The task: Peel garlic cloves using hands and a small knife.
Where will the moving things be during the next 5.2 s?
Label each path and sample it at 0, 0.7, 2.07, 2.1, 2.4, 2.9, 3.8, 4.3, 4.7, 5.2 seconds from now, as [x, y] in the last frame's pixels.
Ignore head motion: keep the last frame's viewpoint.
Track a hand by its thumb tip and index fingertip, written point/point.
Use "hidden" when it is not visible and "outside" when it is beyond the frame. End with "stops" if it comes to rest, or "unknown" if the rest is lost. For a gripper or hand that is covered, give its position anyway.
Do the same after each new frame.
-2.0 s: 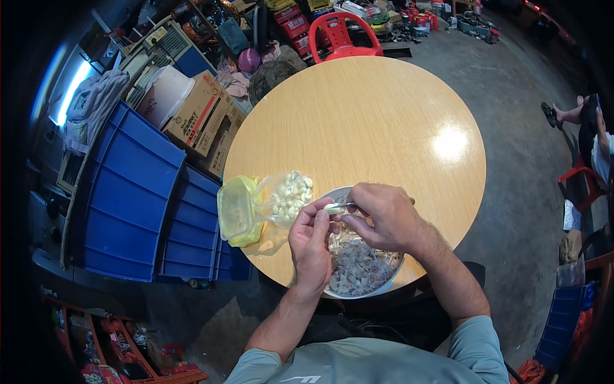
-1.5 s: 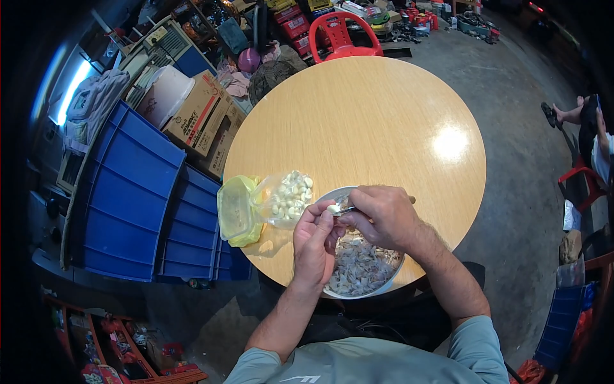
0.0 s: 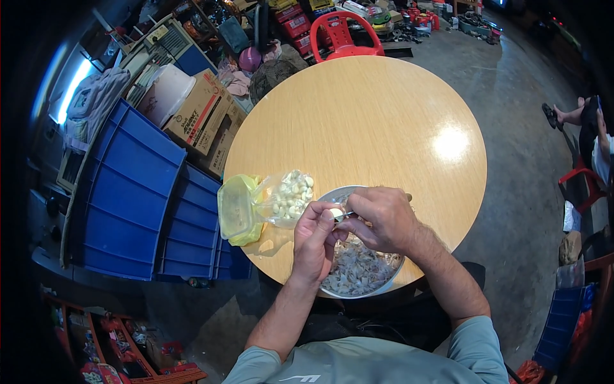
small knife with wooden handle: [348, 214] [350, 217] [352, 199] [352, 199] [350, 201] [349, 207] [353, 205] [351, 207] [350, 211] [356, 201]
left hand: [325, 213]/[333, 209] [325, 214]/[331, 212] [329, 215]/[322, 202] [328, 214]/[322, 202] [327, 212]/[333, 208] [334, 218]/[339, 205] [325, 217]/[333, 204] [330, 218]/[336, 204] stops
right hand: [347, 223]/[355, 211] [347, 225]/[357, 214] [358, 209]/[365, 201] [357, 210]/[364, 201] [351, 215]/[360, 203] [348, 217]/[357, 205] [352, 216]/[361, 206] [345, 218]/[357, 207] [345, 220]/[355, 208] [354, 212]/[363, 203]

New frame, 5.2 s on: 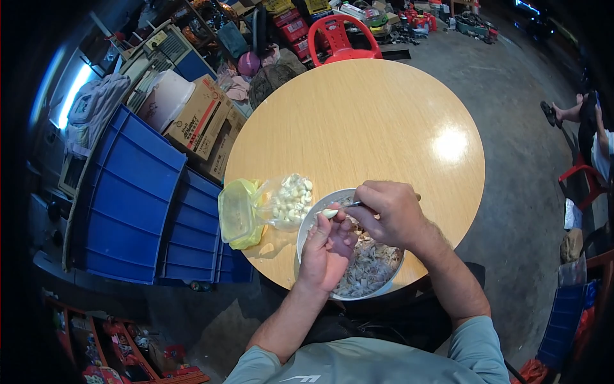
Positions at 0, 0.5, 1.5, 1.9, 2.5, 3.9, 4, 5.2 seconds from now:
small knife with wooden handle: [354, 204] [353, 201] [348, 210] [349, 217] [356, 202] [357, 201] stops
left hand: [316, 216]/[336, 207] [330, 219]/[334, 204] [331, 221]/[334, 205] [331, 226]/[336, 210] [321, 221]/[333, 206] [344, 224]/[335, 215] [341, 225]/[333, 218] [275, 217]/[276, 208]
right hand: [351, 214]/[361, 205] [353, 212]/[360, 200] [347, 223]/[353, 209] [345, 229]/[353, 214] [353, 213]/[364, 205] [353, 210]/[367, 206] [353, 209]/[368, 206] [358, 204]/[372, 203]

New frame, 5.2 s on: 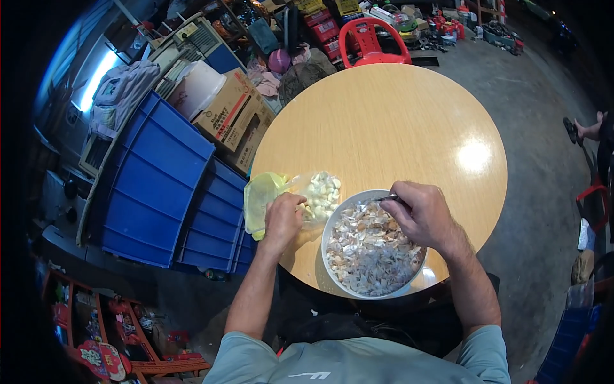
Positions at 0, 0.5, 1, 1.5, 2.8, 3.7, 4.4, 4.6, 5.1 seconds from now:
small knife with wooden handle: [390, 198] [393, 193] [394, 194] [383, 203] [366, 205] [370, 210] [381, 196] [381, 195] [379, 201]
garlic clove with papery skin: hidden hidden hidden [370, 223] hidden hidden [363, 206] stops
left hand: [302, 211]/[303, 203] [337, 224]/[340, 217] [372, 246]/[374, 235] [372, 229]/[373, 219] [360, 217]/[365, 204] [360, 213]/[369, 202] [359, 208]/[361, 199] [368, 211]/[365, 200] [370, 213]/[366, 205]
right hand: [387, 204]/[401, 204] [387, 201]/[400, 201] [390, 202]/[404, 202] [388, 212]/[396, 206] [365, 216]/[378, 204] [370, 220]/[373, 207] [384, 212]/[393, 201] [384, 209]/[393, 201] [378, 211]/[392, 206]

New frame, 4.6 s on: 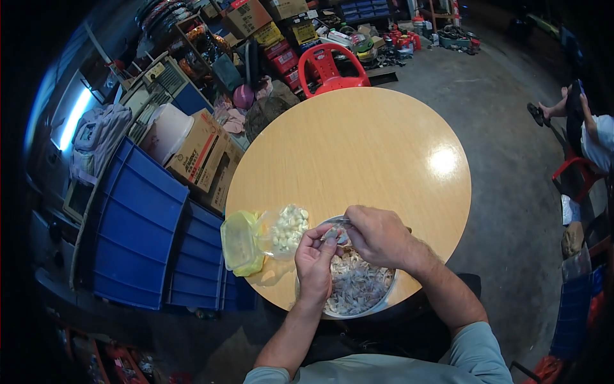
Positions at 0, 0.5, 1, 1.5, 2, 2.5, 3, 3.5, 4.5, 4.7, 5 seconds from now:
small knife with wooden handle: [342, 221] [341, 226] [345, 220] [344, 225] [345, 221] [343, 228] [349, 222] [340, 229] [343, 236] stops
left hand: [333, 237]/[329, 227] [334, 239]/[330, 232] [335, 235]/[331, 225] [337, 238]/[332, 224] [336, 239]/[331, 226] [337, 240]/[334, 224] [321, 234]/[327, 224] [328, 238]/[335, 228] [333, 242]/[336, 230] [329, 239]/[334, 230] [311, 232]/[320, 226]
right hand: [347, 233]/[354, 224] [341, 236]/[354, 230] [341, 232]/[356, 226] [344, 233]/[353, 231] [340, 233]/[352, 229] [341, 239]/[347, 237] [351, 232]/[362, 227] [340, 242]/[350, 230] [344, 244]/[352, 235] [342, 249]/[350, 240] [344, 250]/[351, 239]

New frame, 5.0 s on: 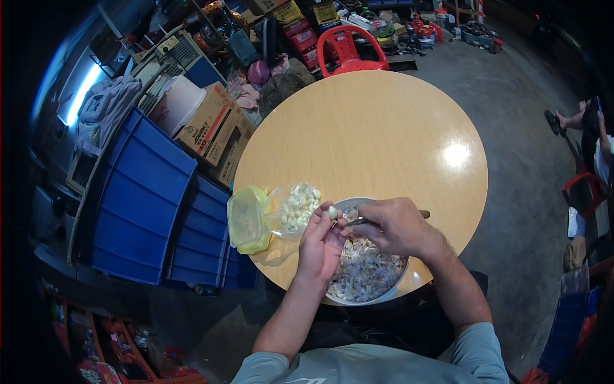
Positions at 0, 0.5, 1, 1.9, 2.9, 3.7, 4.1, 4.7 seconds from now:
garlic clove with papery skin: [333, 212] [342, 222] stops
left hand: [324, 214]/[332, 207] [332, 216]/[347, 211] [331, 217]/[349, 212] [332, 220]/[349, 214] [339, 223]/[349, 211] [339, 223]/[348, 212] [334, 218]/[346, 210] [329, 215]/[346, 211]
right hand: [357, 235]/[365, 224] [358, 225]/[367, 215] [352, 227]/[366, 215] [355, 226]/[365, 214] [353, 228]/[366, 213] [354, 226]/[368, 215] [351, 233]/[355, 218] [355, 223]/[366, 214]

